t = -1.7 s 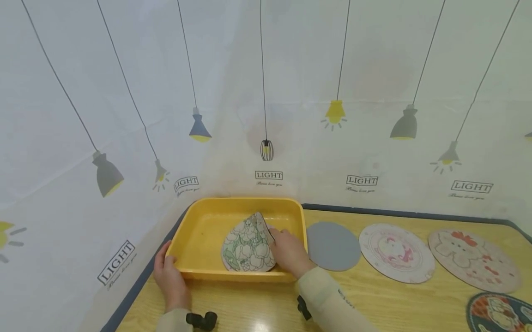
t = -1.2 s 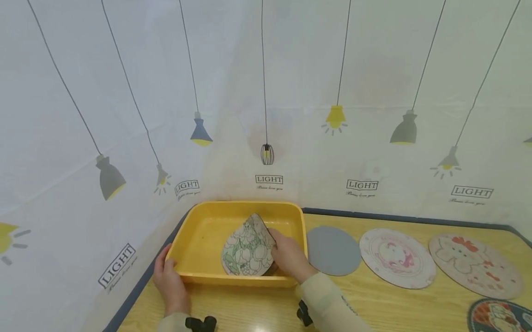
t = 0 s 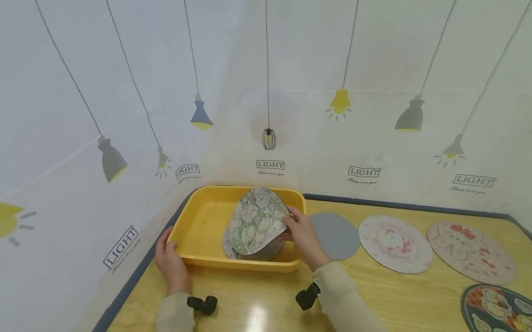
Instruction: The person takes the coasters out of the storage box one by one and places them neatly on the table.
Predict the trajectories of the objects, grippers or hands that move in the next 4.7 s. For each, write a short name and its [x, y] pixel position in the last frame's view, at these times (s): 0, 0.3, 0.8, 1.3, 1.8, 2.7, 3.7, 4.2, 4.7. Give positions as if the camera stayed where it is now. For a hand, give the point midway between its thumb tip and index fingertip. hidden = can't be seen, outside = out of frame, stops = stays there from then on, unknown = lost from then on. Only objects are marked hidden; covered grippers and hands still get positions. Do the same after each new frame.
round coaster with green tulip and bunny drawing: [258, 222] [264, 224] [290, 240] [298, 250] [306, 256] [355, 276] hidden hidden hidden
right hand: [281, 208] [291, 212] [317, 232] [329, 251] [340, 256] [385, 266] unknown

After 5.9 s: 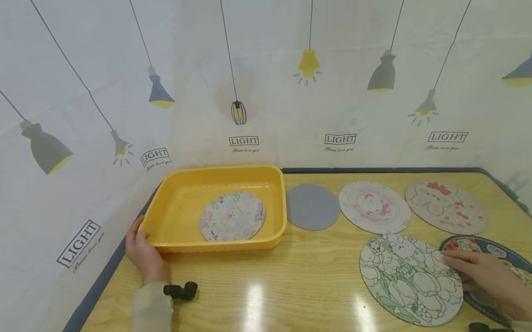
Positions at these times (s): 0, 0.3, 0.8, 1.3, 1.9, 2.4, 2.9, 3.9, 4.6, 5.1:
round coaster with green tulip and bunny drawing: [411, 279] [410, 279] [408, 279] [404, 280] [400, 279] [393, 279] stops
right hand: [435, 249] [433, 249] [430, 250] [429, 255] [428, 256] [427, 255] [431, 248] [394, 214] [345, 200] [315, 199]

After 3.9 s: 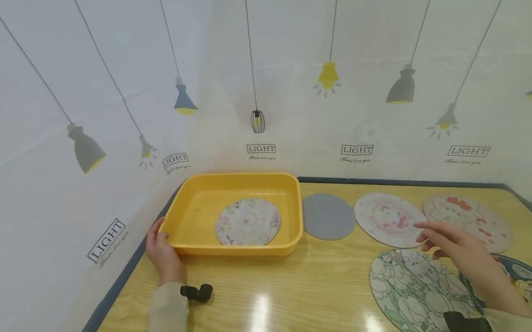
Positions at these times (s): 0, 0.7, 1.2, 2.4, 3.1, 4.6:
right hand: [413, 225] [362, 210] [332, 207] [271, 205] [259, 218] [264, 210]

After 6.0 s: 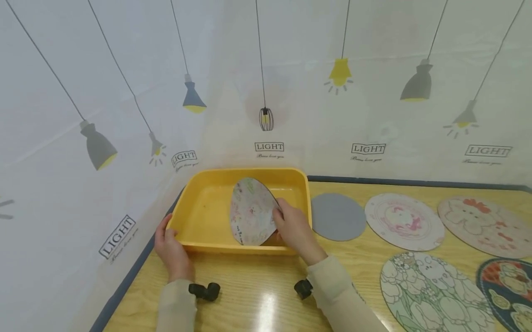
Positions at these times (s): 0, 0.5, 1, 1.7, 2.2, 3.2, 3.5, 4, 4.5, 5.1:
round white coaster with colorful pastel doodles: [254, 212] [258, 207] [271, 219] [273, 232] [296, 245] [319, 258] [329, 264] [338, 270] [341, 276] [338, 281]
right hand: [272, 205] [283, 205] [296, 210] [300, 224] [324, 234] [350, 247] [358, 248] [363, 250] [365, 252] [365, 258]

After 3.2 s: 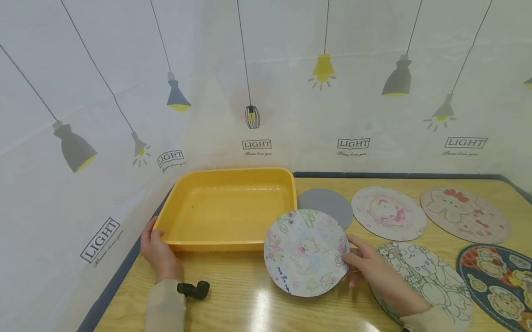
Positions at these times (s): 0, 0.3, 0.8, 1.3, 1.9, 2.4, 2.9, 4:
round white coaster with colorful pastel doodles: [307, 253] [317, 258] [325, 263] [328, 269] [326, 274] stops
right hand: [337, 240] [344, 241] [349, 243] [351, 245] [351, 250] [349, 251] [350, 253] [348, 257]

